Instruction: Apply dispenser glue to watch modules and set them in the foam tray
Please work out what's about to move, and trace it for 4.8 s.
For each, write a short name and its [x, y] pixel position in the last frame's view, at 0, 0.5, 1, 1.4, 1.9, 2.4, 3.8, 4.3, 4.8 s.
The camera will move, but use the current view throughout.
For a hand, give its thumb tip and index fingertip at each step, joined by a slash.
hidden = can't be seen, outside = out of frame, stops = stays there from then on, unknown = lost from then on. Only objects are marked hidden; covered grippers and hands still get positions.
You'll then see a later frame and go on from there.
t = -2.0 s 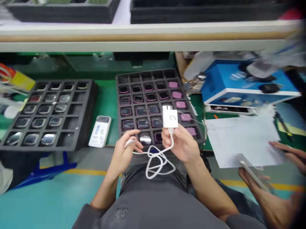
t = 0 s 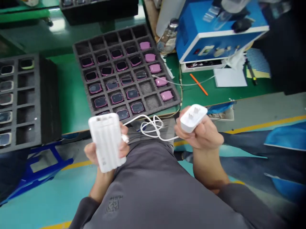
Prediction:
white charger with cable: [193, 118] [275, 99] [281, 81] [203, 102] [238, 88] [289, 61] [258, 81] [222, 84] [215, 88]
white power bank: [107, 141] [68, 138] [105, 129] [172, 109] [144, 89] [165, 95] [167, 101] [169, 100] [173, 96]
left hand: [94, 140]/[119, 125] [59, 126]/[82, 116] [96, 119]/[121, 110] [159, 109]/[178, 107] [132, 77]/[146, 76] [167, 117]/[157, 87] [162, 113]/[153, 93] [160, 111]/[159, 92] [163, 109]/[163, 86]
right hand: [200, 127]/[183, 118] [253, 114]/[237, 113] [239, 96]/[237, 95] [179, 109]/[185, 108] [202, 92]/[213, 90] [222, 75]/[245, 72] [210, 84]/[234, 79] [196, 90]/[208, 85] [194, 91]/[204, 87]

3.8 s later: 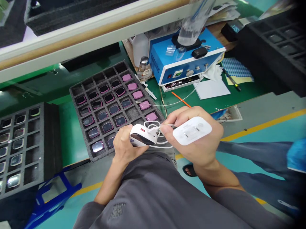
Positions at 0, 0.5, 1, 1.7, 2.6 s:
white charger with cable: [192, 130] [175, 126] [172, 128] outside [283, 172]
white power bank: [143, 135] [144, 135] [145, 134] [160, 146] hidden
left hand: [147, 140]/[132, 128] [145, 139]/[135, 129] [146, 137]/[135, 126] [167, 151]/[155, 137] unknown
right hand: [162, 129]/[174, 129] [158, 130]/[163, 128] [158, 131]/[162, 129] [301, 189]/outside [263, 168]/[259, 163]

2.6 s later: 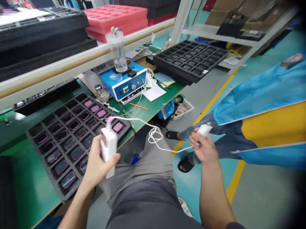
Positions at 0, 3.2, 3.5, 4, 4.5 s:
white charger with cable: [204, 130] hidden hidden hidden [237, 104]

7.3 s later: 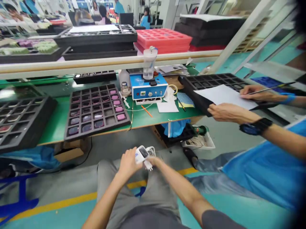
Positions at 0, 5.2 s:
white power bank: [141, 155] [144, 130]
left hand: [139, 164]/[138, 152] [142, 135]/[140, 126]

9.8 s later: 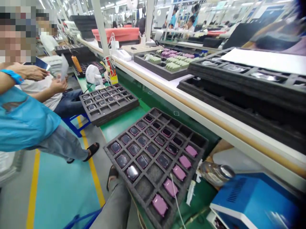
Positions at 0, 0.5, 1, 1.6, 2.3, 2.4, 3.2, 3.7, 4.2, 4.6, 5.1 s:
purple watch module: [164, 162] [164, 162] [164, 162] [169, 157] [179, 152] [181, 154] [184, 161] [186, 165] stops
glue dispenser needle with clear tube: [172, 179] [172, 179] [172, 179] [182, 188] [203, 162] [203, 163] [195, 173] [193, 172] [193, 172] [192, 171] [192, 169]

